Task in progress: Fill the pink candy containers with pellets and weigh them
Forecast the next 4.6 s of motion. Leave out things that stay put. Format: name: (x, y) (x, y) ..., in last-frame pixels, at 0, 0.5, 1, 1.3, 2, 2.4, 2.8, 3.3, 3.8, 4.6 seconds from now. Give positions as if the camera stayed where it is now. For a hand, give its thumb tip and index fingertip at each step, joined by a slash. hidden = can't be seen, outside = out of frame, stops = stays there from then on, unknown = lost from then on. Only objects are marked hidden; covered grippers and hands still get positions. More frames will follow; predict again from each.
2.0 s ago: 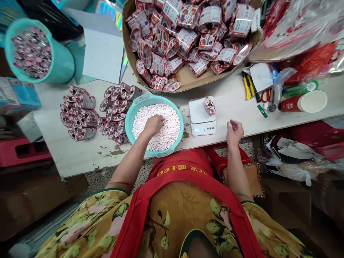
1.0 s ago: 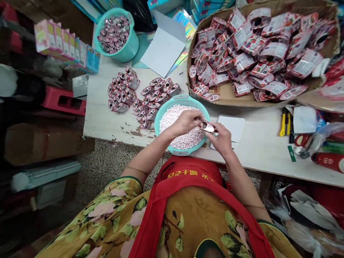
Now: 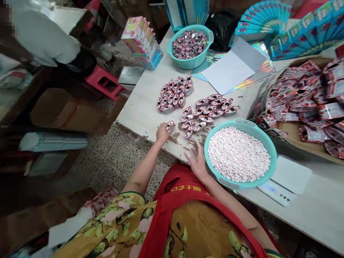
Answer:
cluster of pink candy containers: (207, 115) (204, 111) (202, 115) (203, 112) (192, 100) (183, 91) (177, 89) (174, 92) (183, 98) (174, 86)
cluster of pink candy containers: (174, 95) (174, 95) (174, 95) (174, 95) (174, 90) (168, 90) (164, 88) (162, 83) (163, 96) (151, 96)
left hand: (170, 129)/(168, 125) (174, 108)/(174, 103) (239, 114)/(238, 114) (225, 103)/(225, 106) (198, 79)/(201, 82) (184, 77)/(184, 81) (178, 76)/(180, 79) (155, 88)/(154, 82) (168, 137)/(162, 123) (147, 115)/(134, 100)
right hand: (187, 152)/(195, 141) (189, 123)/(198, 122) (219, 123)/(227, 122) (220, 109)/(228, 107) (201, 88)/(206, 84) (187, 81)/(192, 77) (181, 78)/(184, 74) (189, 118)/(199, 114) (168, 128)/(182, 111) (160, 116)/(168, 99)

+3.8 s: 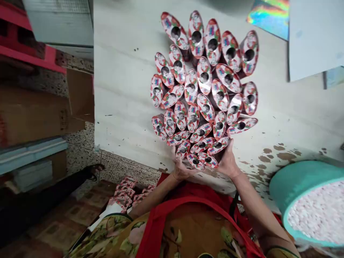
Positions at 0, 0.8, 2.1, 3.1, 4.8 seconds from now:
cluster of pink candy containers: (221, 97) (217, 82) (183, 78) (171, 93) (171, 93)
cluster of pink candy containers: (177, 97) (154, 108) (149, 99) (134, 100) (134, 100)
left hand: (200, 169)/(182, 144) (160, 154)/(121, 142) (138, 35)/outside (256, 224)/(271, 225) outside
right hand: (203, 166)/(229, 136) (190, 156)/(214, 134) (189, 129)/(234, 86) outside/(267, 254) outside

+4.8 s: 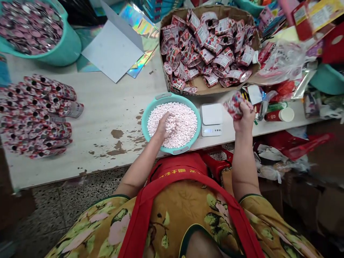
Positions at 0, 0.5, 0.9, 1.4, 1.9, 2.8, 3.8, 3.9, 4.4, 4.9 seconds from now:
pink candy container: (234, 106) (199, 122) (183, 122) (183, 116) (183, 115) (197, 114) (215, 111) stops
pink candy container: hidden hidden hidden hidden hidden hidden hidden (201, 80) (191, 117) (184, 116)
left hand: (169, 112)/(173, 116) (171, 104)/(175, 112) (177, 104)/(175, 111) (170, 98)/(168, 102) (174, 91)/(172, 100) (175, 106)/(174, 108) (167, 108)/(169, 111) (164, 106)/(168, 110) (165, 95)/(172, 104) (174, 93)/(176, 106)
right hand: (241, 101)/(238, 99) (195, 126)/(198, 118) (184, 127)/(182, 120) (178, 124)/(178, 117) (177, 121)/(178, 113) (199, 116)/(199, 108) unknown

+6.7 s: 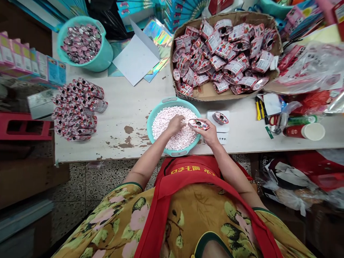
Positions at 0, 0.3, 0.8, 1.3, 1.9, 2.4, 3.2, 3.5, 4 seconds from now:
pink candy container: (220, 118) (220, 118) (220, 118) (220, 118) (220, 118) (222, 120) (178, 96) (135, 112) (137, 113)
pink candy container: (198, 125) (218, 129) (246, 140) (250, 141) (246, 143) (247, 145) (232, 130) (211, 125) (202, 126)
left hand: (184, 124)/(184, 121) (177, 117)/(176, 116) (218, 119)/(221, 119) (221, 118)/(226, 118) (208, 116)/(212, 115) (219, 117)/(224, 117) (180, 102)/(175, 96) (138, 111)/(133, 110) (179, 126)/(178, 126)
right hand: (193, 129)/(197, 120) (212, 132)/(216, 124) (241, 139)/(248, 136) (247, 141)/(252, 138) (242, 143)/(248, 139) (243, 144)/(248, 142) (228, 132)/(235, 127) (205, 128)/(212, 121) (196, 129)/(202, 121)

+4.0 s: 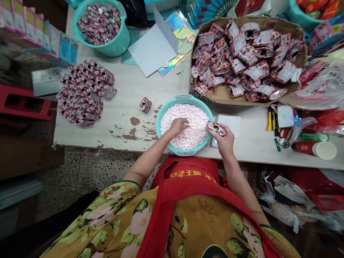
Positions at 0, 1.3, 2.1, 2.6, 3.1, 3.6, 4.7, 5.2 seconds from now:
pink candy container: (216, 129) (201, 122) (237, 127) (237, 124) (236, 125) (208, 104) (137, 117) (137, 117)
pink candy container: hidden hidden hidden (276, 91) (263, 120) (250, 149) (209, 127) (195, 129)
left hand: (189, 126)/(188, 125) (192, 96)/(197, 111) (193, 122)/(192, 121) (202, 119)/(200, 118) (233, 128)/(239, 119) (206, 110)/(204, 102) (193, 115)/(190, 118) (189, 109)/(188, 113)
right hand: (209, 131)/(216, 124) (197, 126)/(198, 118) (232, 126)/(236, 123) (264, 86)/(265, 91) unknown

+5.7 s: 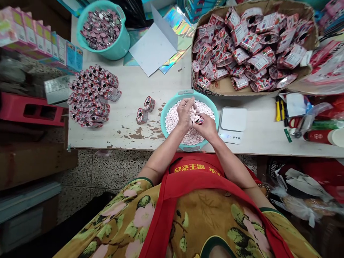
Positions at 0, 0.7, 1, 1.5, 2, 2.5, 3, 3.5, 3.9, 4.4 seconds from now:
pink candy container: (198, 120) (200, 118) (200, 118) (206, 116) (206, 119) (215, 117) (209, 116) (245, 119) (244, 115) (244, 115)
pink candy container: hidden hidden hidden hidden hidden hidden hidden hidden (266, 64) (278, 75)
left hand: (193, 94)/(192, 104) (198, 91)/(195, 101) (202, 91)/(198, 101) (208, 83)/(204, 100) (201, 85)/(204, 101) (186, 86)/(190, 101) (206, 87)/(206, 102) (195, 110)/(192, 108) (201, 110)/(194, 111) (185, 100)/(189, 107)
right hand: (192, 124)/(194, 117) (195, 122)/(196, 115) (196, 121)/(197, 113) (200, 119)/(201, 111) (198, 121)/(201, 112) (209, 119)/(212, 110) (205, 119)/(204, 110) (239, 119)/(243, 115) (259, 70)/(270, 61) (289, 67)/(269, 73)

